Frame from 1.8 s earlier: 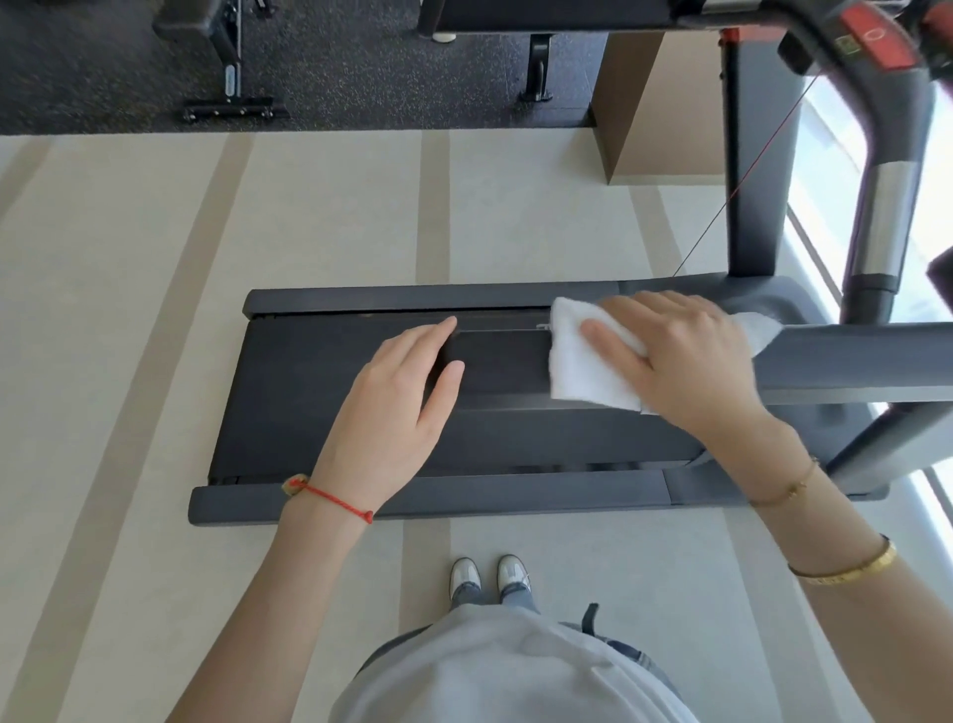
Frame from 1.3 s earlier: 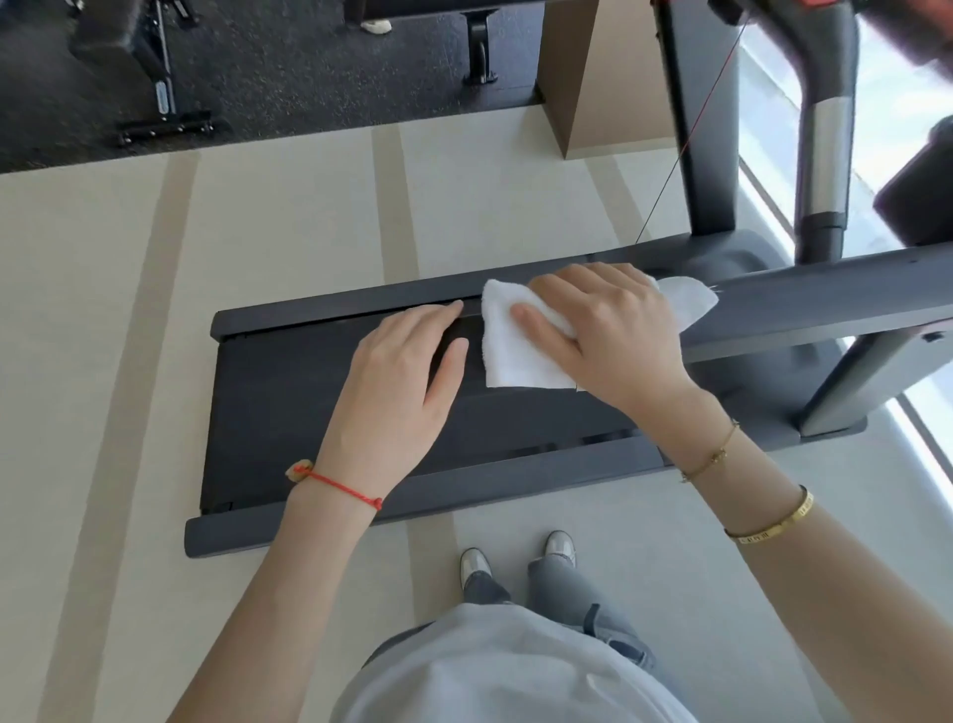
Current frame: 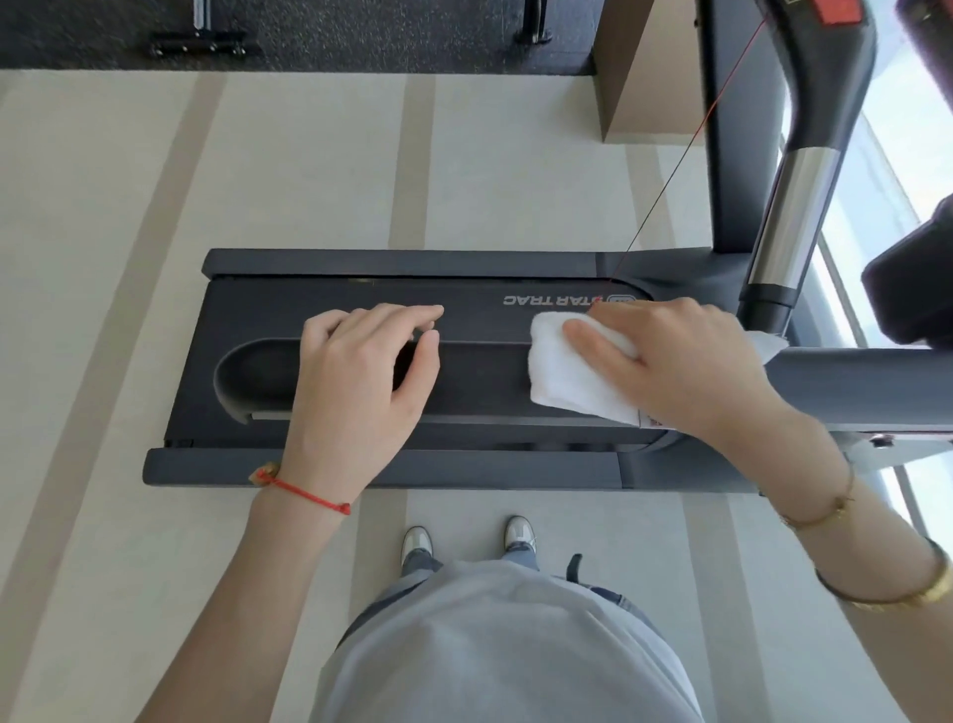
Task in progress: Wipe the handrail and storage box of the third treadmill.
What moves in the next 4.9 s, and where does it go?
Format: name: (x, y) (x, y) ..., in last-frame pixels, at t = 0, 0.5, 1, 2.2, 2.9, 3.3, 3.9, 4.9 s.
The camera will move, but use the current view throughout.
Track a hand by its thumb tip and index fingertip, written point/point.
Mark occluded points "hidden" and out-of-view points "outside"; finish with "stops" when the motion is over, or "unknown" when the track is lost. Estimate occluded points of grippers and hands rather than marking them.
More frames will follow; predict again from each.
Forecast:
white cleaning cloth: (587, 367) (574, 378) (604, 380) (654, 376) (573, 376) (643, 380) (630, 376) (407, 378)
left hand: (428, 331)/(439, 315) (426, 329)/(439, 314) (443, 328)/(455, 311) (469, 331)/(481, 333) (468, 333)/(474, 335) (468, 334)/(477, 334) (466, 334)/(475, 336) (249, 350)/(266, 329)
right hand: (577, 325)/(618, 353) (571, 337)/(604, 350) (603, 342)/(623, 345) (657, 330)/(675, 350) (568, 332)/(594, 343) (645, 334)/(656, 339) (629, 334)/(642, 341) (375, 359)/(411, 330)

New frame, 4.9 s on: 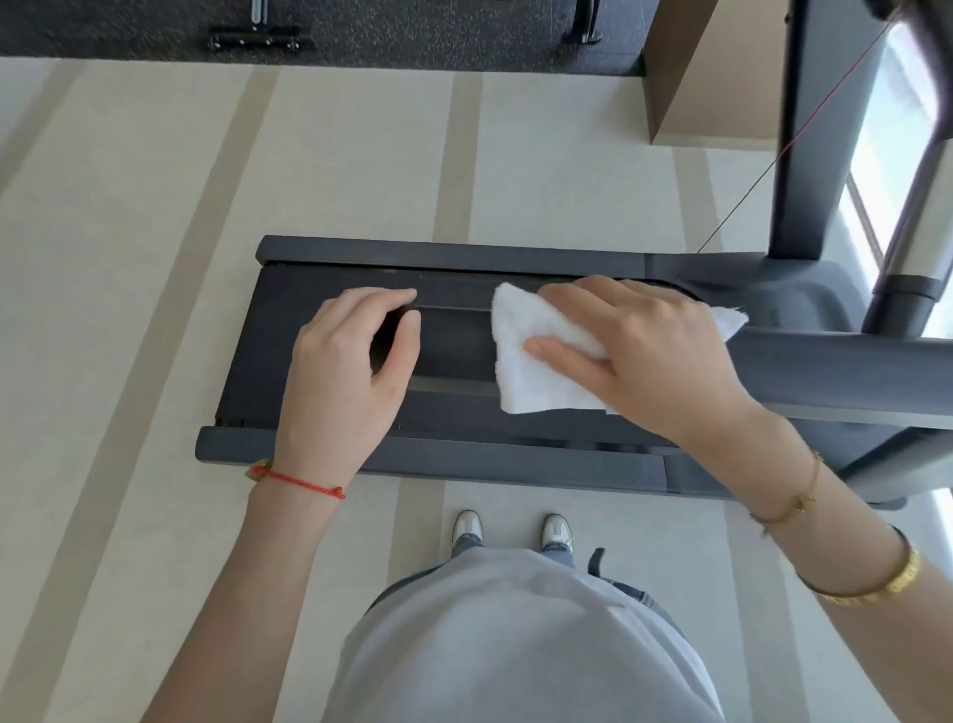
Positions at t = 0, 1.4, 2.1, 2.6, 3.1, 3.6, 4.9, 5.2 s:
white cleaning cloth: (554, 350) (616, 350) (923, 372) outside outside outside outside outside
left hand: (405, 315)/(413, 297) (526, 318)/(534, 311) (855, 333)/(841, 330) (946, 337)/(910, 352) outside outside/(946, 366) (900, 344)/(894, 338) outside/(941, 335)
right hand: (534, 327)/(551, 305) (623, 304)/(636, 315) (933, 353)/(932, 327) outside outside outside outside outside

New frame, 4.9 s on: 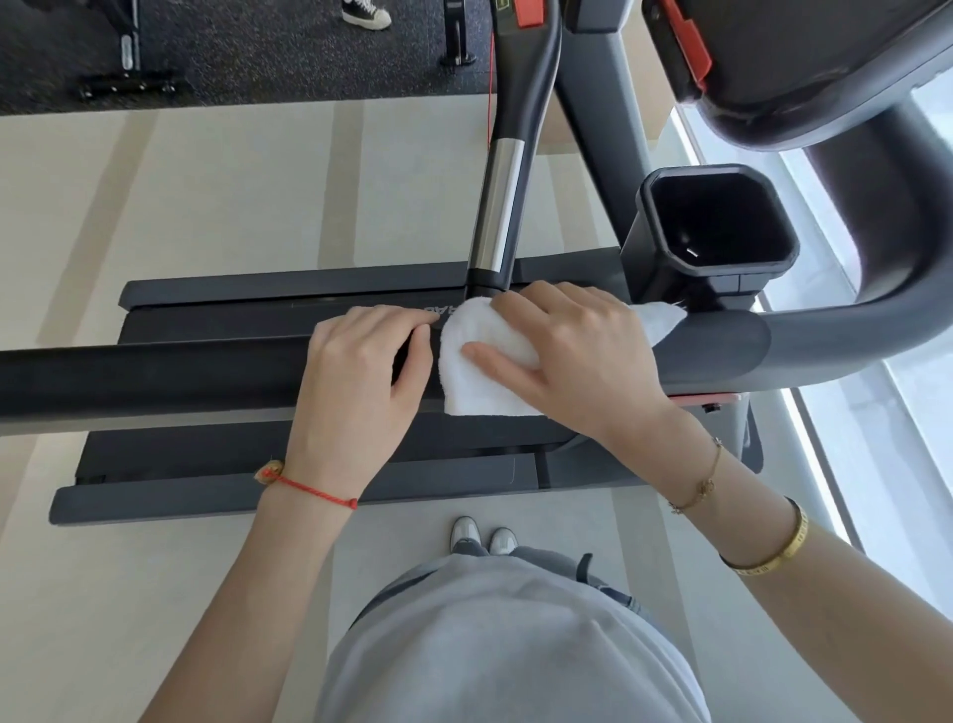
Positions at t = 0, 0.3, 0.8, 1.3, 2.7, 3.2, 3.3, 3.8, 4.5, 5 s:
white cleaning cloth: (497, 355) (521, 352) (743, 257) (777, 211) (758, 217) (744, 195) (722, 192) (677, 195) (689, 199) (781, 205)
left hand: (413, 333)/(429, 327) (452, 323)/(461, 320) (566, 268)/(574, 259) (643, 214)/(626, 194) (653, 204)/(654, 182) (654, 206)/(655, 184) (653, 206)/(654, 184) (647, 208)/(636, 196) (653, 203)/(638, 194) (652, 204)/(643, 191)
right hand: (476, 332)/(513, 318) (505, 334)/(529, 311) (770, 234)/(777, 225) (763, 210)/(788, 180) (753, 216)/(764, 196) (747, 205)/(743, 150) (731, 202)/(721, 146) (672, 188)/(665, 159) (697, 193)/(686, 157) (799, 220)/(743, 195)

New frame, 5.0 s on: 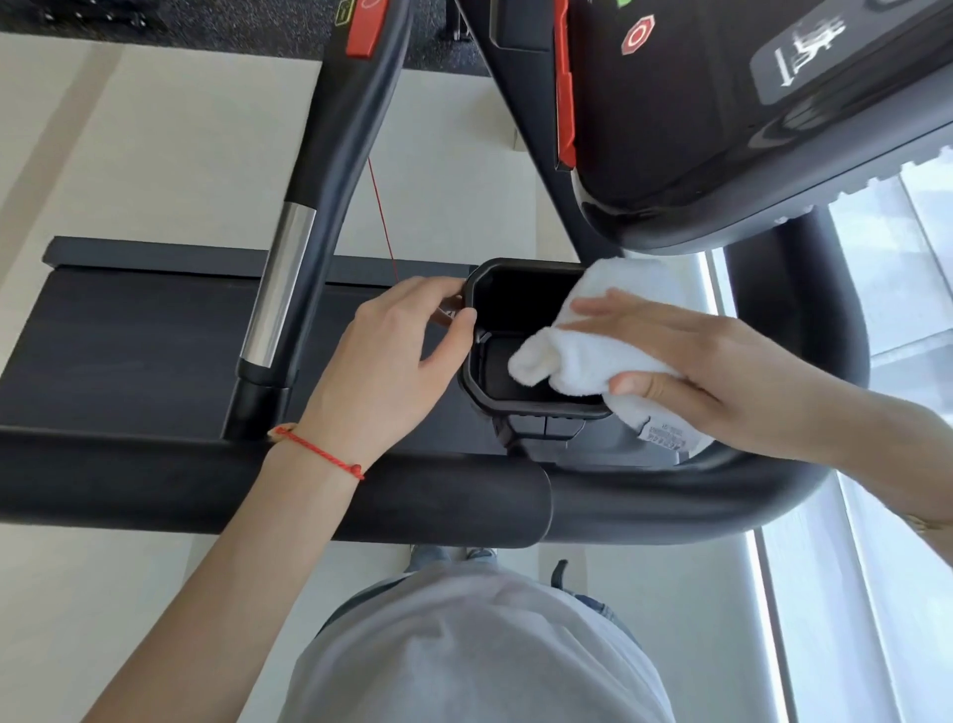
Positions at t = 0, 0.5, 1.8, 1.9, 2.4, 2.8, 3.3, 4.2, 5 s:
white cleaning cloth: (600, 343) (582, 378) (617, 342) (630, 343) (606, 315) (609, 315) (603, 322) (550, 292) (597, 328)
right hand: (609, 370)/(568, 317) (564, 432)/(538, 383) (599, 360)/(655, 341) (598, 371)/(650, 385) (576, 338)/(618, 308) (585, 336)/(621, 317) (583, 347)/(614, 304) (550, 300)/(559, 247) (572, 333)/(607, 282)

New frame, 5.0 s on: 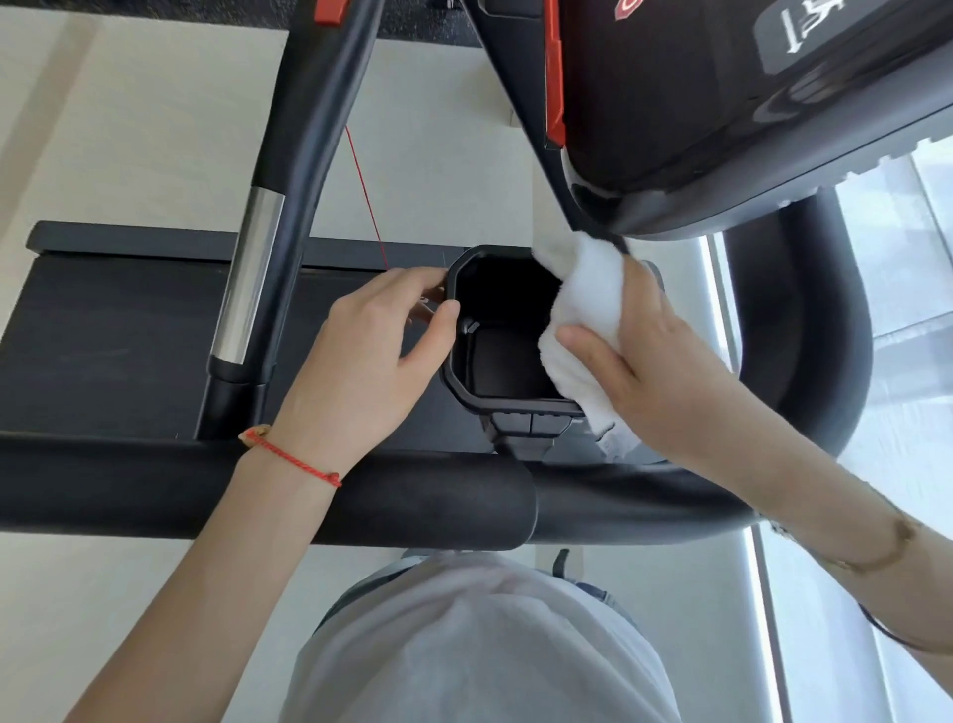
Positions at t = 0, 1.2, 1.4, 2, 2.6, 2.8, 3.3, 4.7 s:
white cleaning cloth: (585, 319) (588, 336) (558, 362) (551, 367) (578, 353) (549, 354) (457, 342) (615, 350)
left hand: (448, 300)/(453, 272) (446, 305)/(457, 275) (447, 305)/(455, 276) (450, 305)/(456, 269) (449, 303)/(455, 269) (434, 298)/(449, 267) (392, 293)/(410, 256) (441, 319)/(456, 259)
right hand: (558, 325)/(597, 269) (585, 369)/(577, 282) (541, 454)/(503, 361) (495, 429)/(533, 412) (543, 435)/(560, 414) (458, 404)/(511, 396) (450, 289)/(435, 257) (651, 349)/(641, 287)

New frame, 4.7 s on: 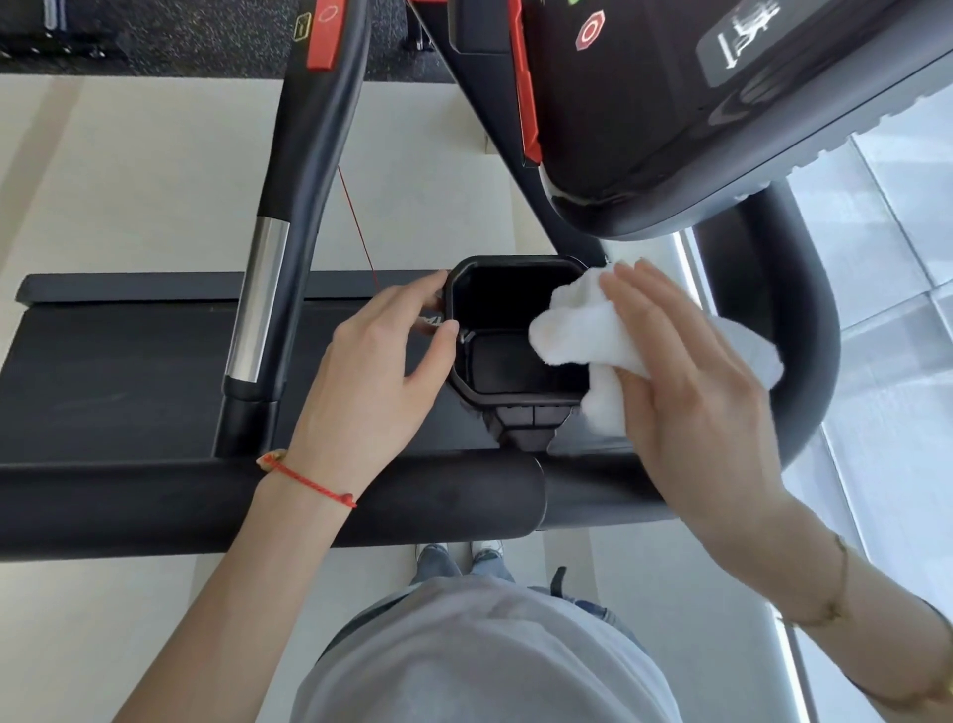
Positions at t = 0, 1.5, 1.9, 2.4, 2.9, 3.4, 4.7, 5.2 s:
white cleaning cloth: (608, 335) (584, 312) (528, 299) (504, 265) (511, 265) (502, 267) (574, 305) (581, 342)
right hand: (640, 330)/(625, 277) (561, 299)/(603, 261) (530, 295)/(514, 241) (510, 285)/(496, 200) (516, 289)/(518, 230) (506, 270)/(487, 213) (553, 290)/(580, 273) (584, 370)/(570, 295)

